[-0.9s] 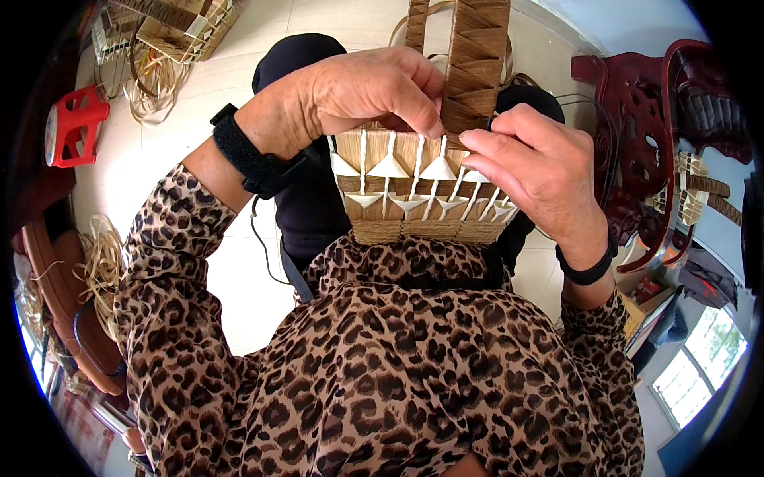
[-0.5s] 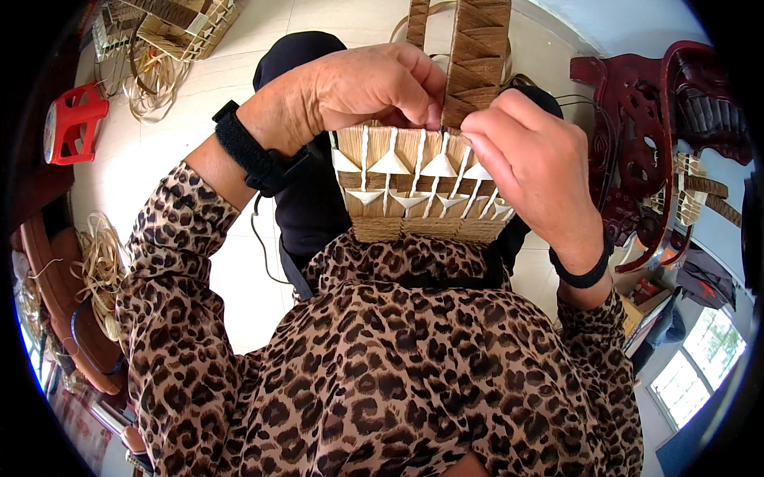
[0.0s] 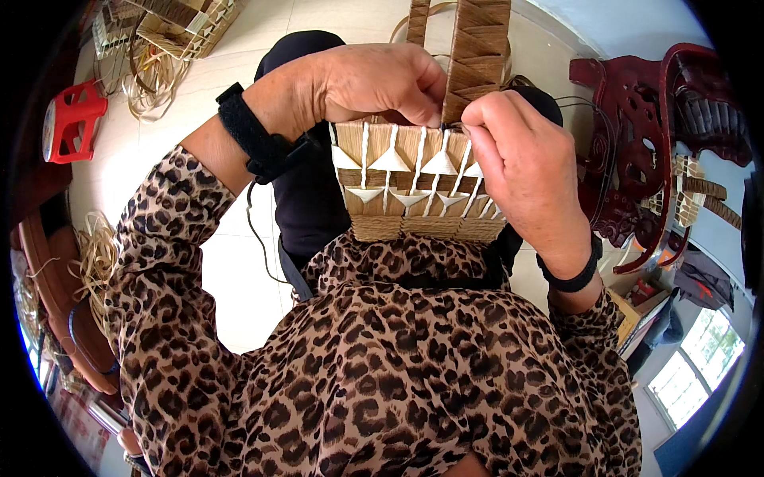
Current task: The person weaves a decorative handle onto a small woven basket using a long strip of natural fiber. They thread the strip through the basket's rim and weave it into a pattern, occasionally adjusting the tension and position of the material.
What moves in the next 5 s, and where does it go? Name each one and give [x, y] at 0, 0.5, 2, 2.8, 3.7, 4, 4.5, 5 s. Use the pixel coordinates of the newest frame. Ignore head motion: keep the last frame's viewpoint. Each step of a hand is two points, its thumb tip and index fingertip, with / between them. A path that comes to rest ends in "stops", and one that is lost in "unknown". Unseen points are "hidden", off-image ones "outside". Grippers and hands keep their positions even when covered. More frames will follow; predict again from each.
small woven basket with brown handle: [424, 174] [425, 176] [442, 179] [438, 181] [436, 179] [440, 177] [444, 179] [435, 175]
long brown fiber strip: [454, 126] [466, 122] [420, 127] [395, 126] [423, 125] [404, 118] [400, 119] [432, 124]
left hand: [443, 126]/[447, 128] [431, 115]/[431, 118] [383, 128]/[380, 121] [339, 119]/[347, 109] [421, 120]/[402, 121] [383, 119]/[375, 113] [363, 113]/[332, 117] [418, 114]/[412, 107]
right hand: [477, 128]/[482, 119] [476, 126]/[483, 114] [492, 128]/[506, 129] [483, 138]/[506, 145] [483, 126]/[503, 138] [515, 119]/[506, 118] [495, 126]/[494, 128] [477, 118]/[495, 135]

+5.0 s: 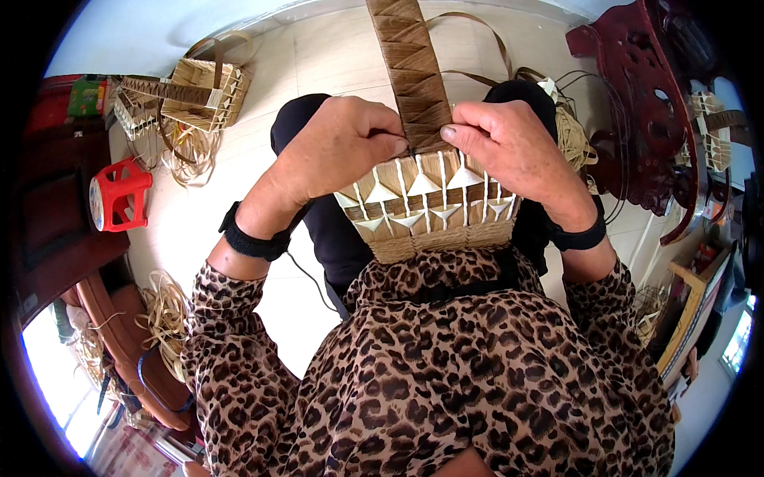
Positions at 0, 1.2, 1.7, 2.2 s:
right hand: [449, 132]/[474, 141] [453, 142]/[467, 143] [460, 141]/[463, 141] [459, 147]/[479, 146]

